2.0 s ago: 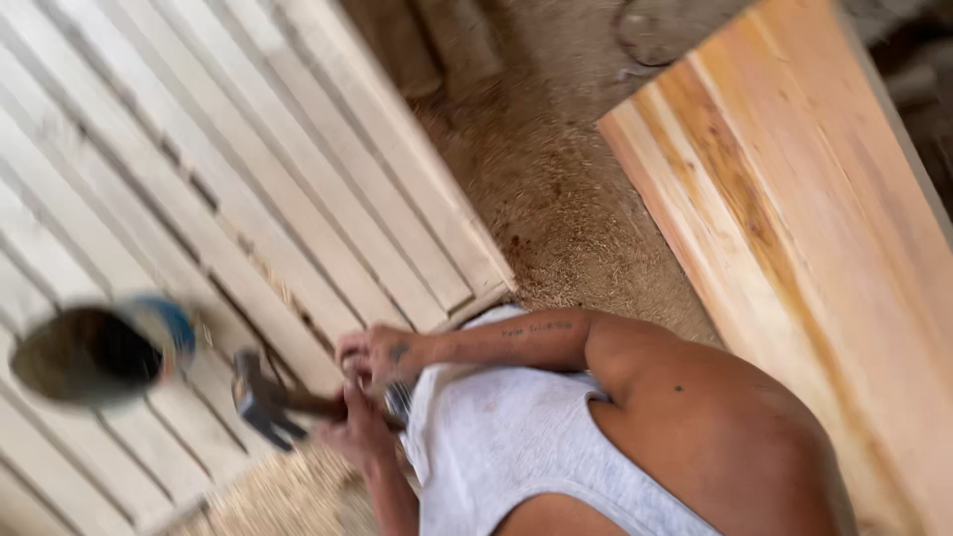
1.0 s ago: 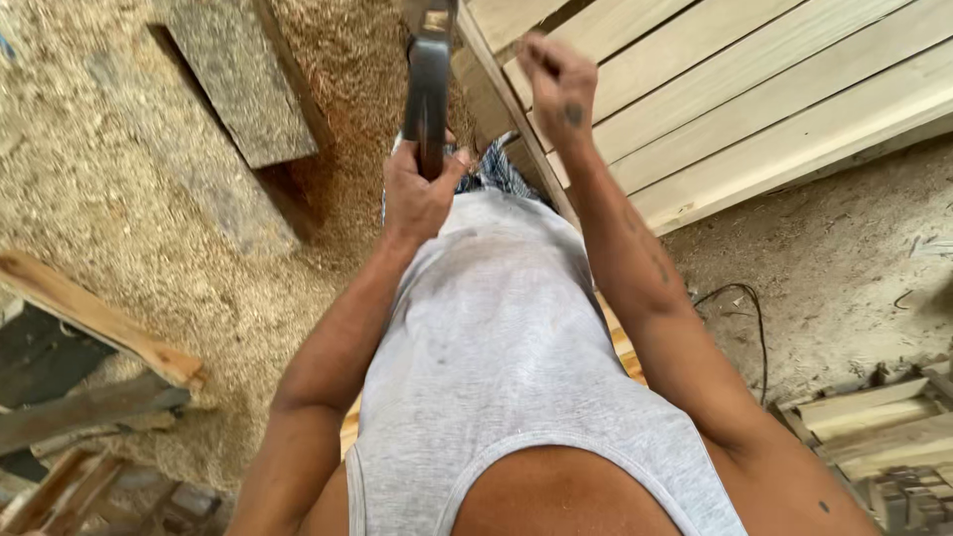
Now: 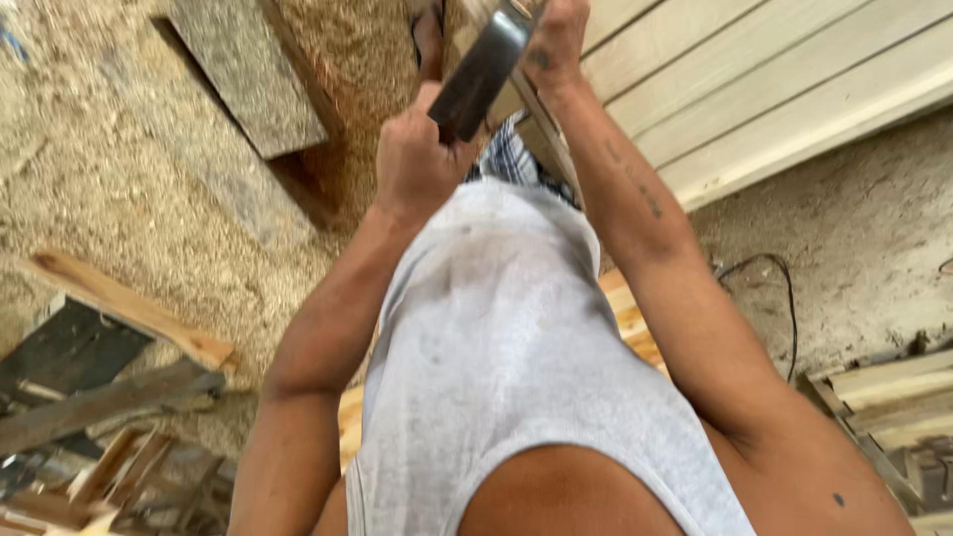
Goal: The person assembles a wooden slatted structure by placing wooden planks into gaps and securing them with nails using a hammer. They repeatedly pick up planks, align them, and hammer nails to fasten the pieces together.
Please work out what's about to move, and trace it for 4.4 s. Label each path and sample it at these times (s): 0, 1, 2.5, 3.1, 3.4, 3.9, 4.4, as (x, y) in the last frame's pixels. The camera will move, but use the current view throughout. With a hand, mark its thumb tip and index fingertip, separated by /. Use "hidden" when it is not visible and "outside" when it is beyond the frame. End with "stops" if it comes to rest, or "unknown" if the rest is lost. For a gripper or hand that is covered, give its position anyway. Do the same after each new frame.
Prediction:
claw hammer with wooden handle: (479, 77) (435, 103) (470, 99) (473, 123) (483, 135) (483, 138) (505, 147)
small metal nail: hidden (486, 157) (528, 73) hidden hidden hidden hidden
small metal nail: hidden hidden hidden (606, 124) (619, 138) (576, 129) (559, 115)
left hand: (471, 104)/(450, 98) (476, 147)/(469, 165) (479, 144)/(460, 147) (482, 173)/(462, 186) (490, 182)/(469, 191) (488, 190)/(474, 196) (502, 195)/(484, 200)
right hand: (514, 10)/(524, 32) (484, 164)/(479, 161) (538, 66)/(535, 62) (590, 127)/(592, 104) (602, 134)/(614, 125) (577, 130)/(574, 127) (558, 111)/(558, 112)

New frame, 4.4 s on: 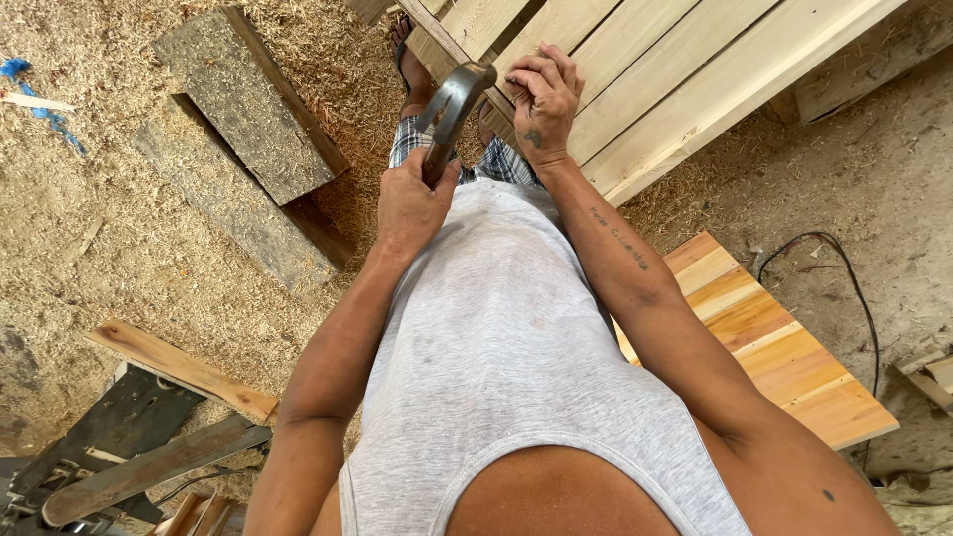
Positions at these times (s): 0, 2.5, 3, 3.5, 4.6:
claw hammer with wooden handle: (451, 116) outside (459, 96) (463, 141) (486, 168)
small metal nail: hidden hidden (520, 163) (517, 175) (559, 175)
left hand: (458, 166)/(443, 176) outside (517, 142)/(516, 153) (516, 187)/(501, 188) (520, 219)/(492, 224)
right hand: (509, 79)/(508, 80) outside (524, 158)/(527, 161) (531, 200)/(525, 192) (559, 176)/(557, 181)

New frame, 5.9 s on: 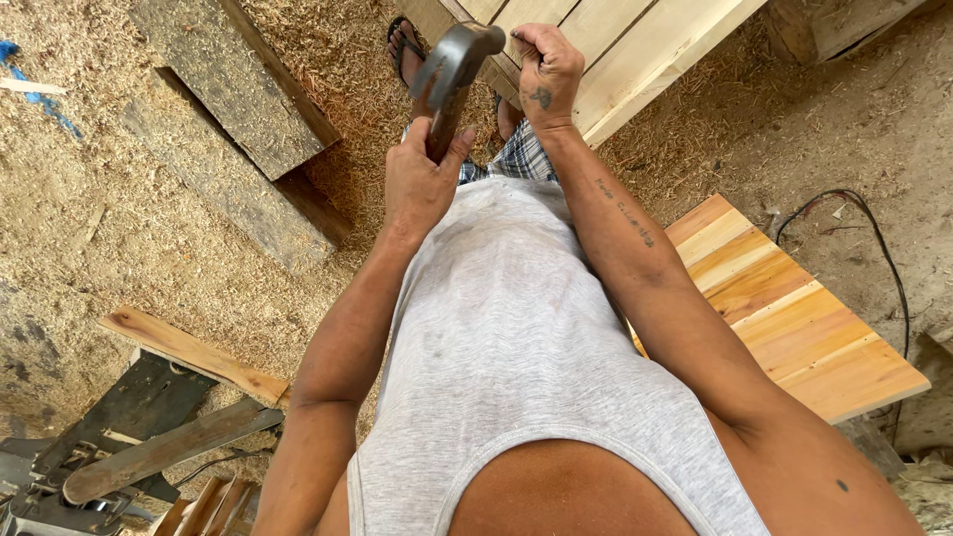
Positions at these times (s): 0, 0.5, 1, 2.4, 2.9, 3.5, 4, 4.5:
claw hammer with wooden handle: (450, 82) (494, 96) (461, 54) (494, 88) (522, 99) (432, 102) (365, 82) (392, 143)
small metal nail: (515, 37) hidden hidden hidden hidden hidden hidden (549, 80)
left hand: (475, 134)/(449, 153) (493, 122)/(468, 125) (484, 112)/(469, 125) (504, 138)/(483, 148) (513, 138)/(490, 143) (449, 141)/(435, 156) (400, 124)/(397, 147) (431, 154)/(438, 179)
right hand: (519, 34)/(513, 33) (520, 43)/(519, 48) (558, 46)/(547, 21) (556, 67)/(556, 70) (566, 67)/(557, 68) (546, 65)/(540, 74) outside outside

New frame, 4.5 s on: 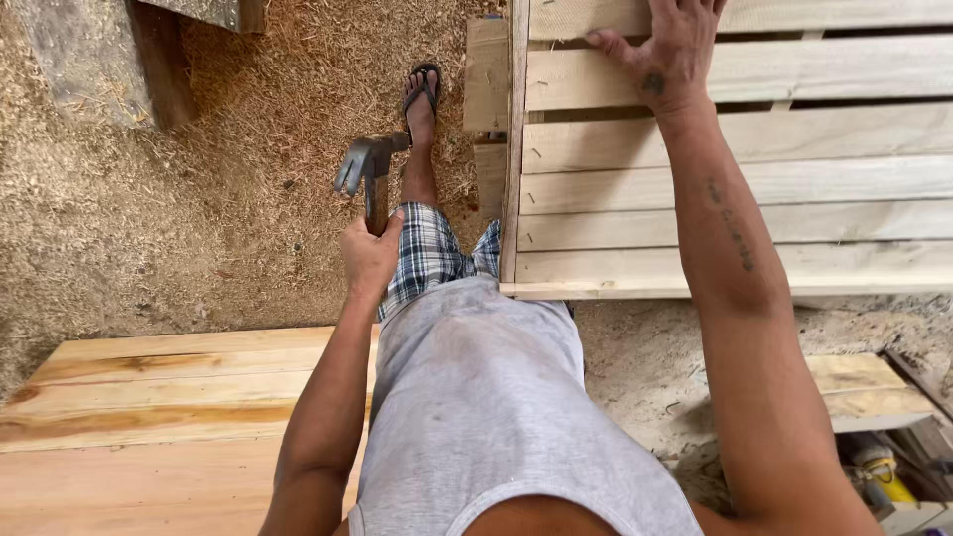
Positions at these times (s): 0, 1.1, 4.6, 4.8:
claw hammer with wooden handle: (372, 176) (415, 132) (402, 171) (410, 172)
left hand: (402, 215)/(392, 238) (438, 173)/(428, 187) (421, 209)/(406, 223) (427, 210)/(414, 221)
right hand: (592, 53)/outside (595, 56)/outside (578, 115)/(610, 47) (578, 116)/(611, 49)

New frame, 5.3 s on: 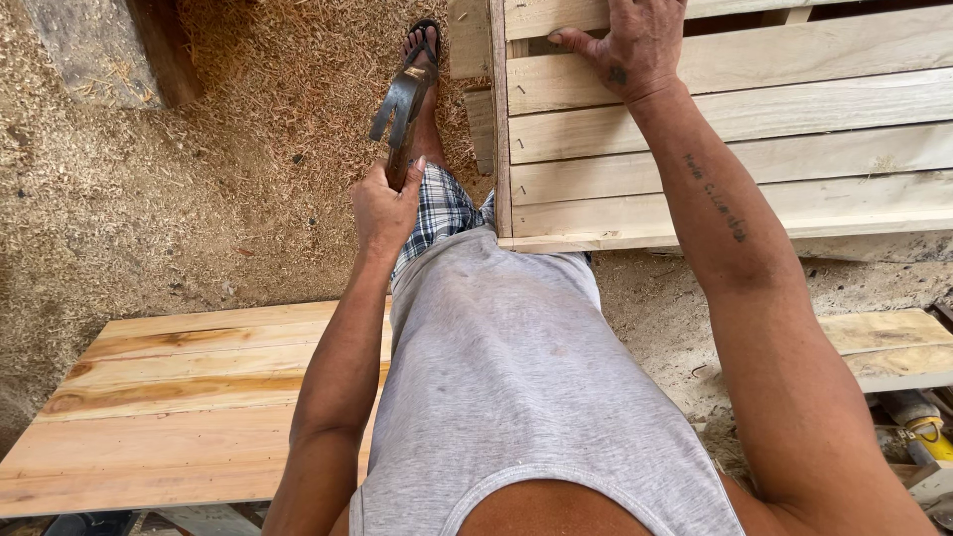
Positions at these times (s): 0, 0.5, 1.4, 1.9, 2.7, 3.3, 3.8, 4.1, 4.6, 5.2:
claw hammer with wooden handle: (402, 122) (414, 115) (421, 103) (402, 129) (397, 177) (399, 176) (408, 202) (406, 213) (409, 208) (407, 216)
pale wooden slat: (730, 58) (730, 58) (730, 58) (726, 58) (719, 57) (720, 62) (713, 79) stops
pale wooden slat: (730, 115) (730, 115) (730, 115) (730, 115) (730, 115) (730, 115) (718, 113) (717, 108) (719, 101) (724, 96)
left hand: (421, 163)/(410, 180) (430, 159)/(415, 174) (438, 146)/(419, 158) (425, 174)/(411, 185) (424, 212)/(414, 226) (428, 215)/(414, 230) (434, 236)/(423, 249) (433, 242)/(423, 258) (435, 242)/(425, 255) (435, 251)/(424, 260)

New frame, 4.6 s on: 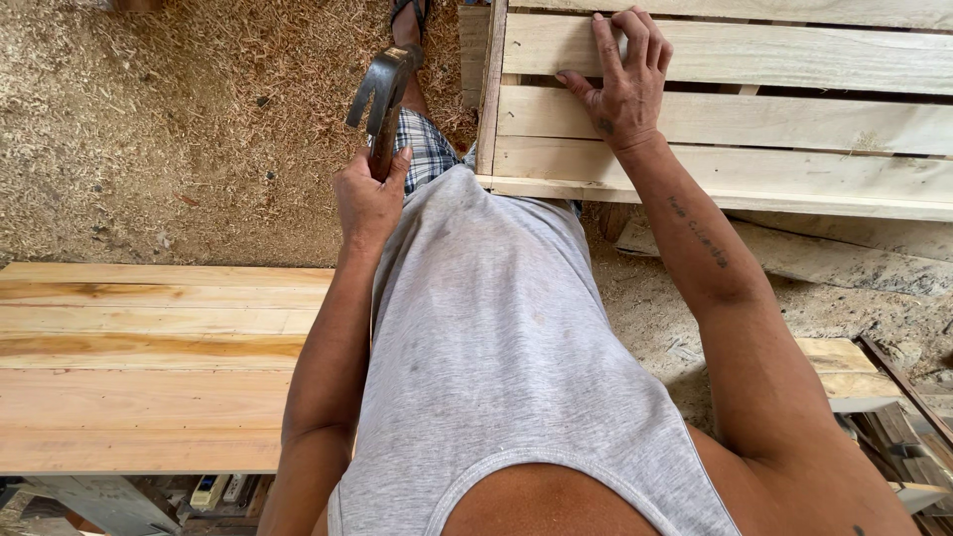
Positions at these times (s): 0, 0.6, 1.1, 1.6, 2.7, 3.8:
claw hammer with wooden handle: (384, 107) (381, 117) (395, 135) (395, 137) (446, 150) (486, 157)
pale wooden slat: (722, 119) (720, 120) (720, 115) (716, 115) (726, 115) (741, 89)
left hand: (409, 152)/(396, 170) (408, 161)/(394, 175) (418, 172)/(407, 187) (419, 176)/(407, 188) (454, 187)/(434, 197) (480, 188)/(458, 195)
right hand: (562, 83)/(597, 18) (553, 142)/(583, 87) stops

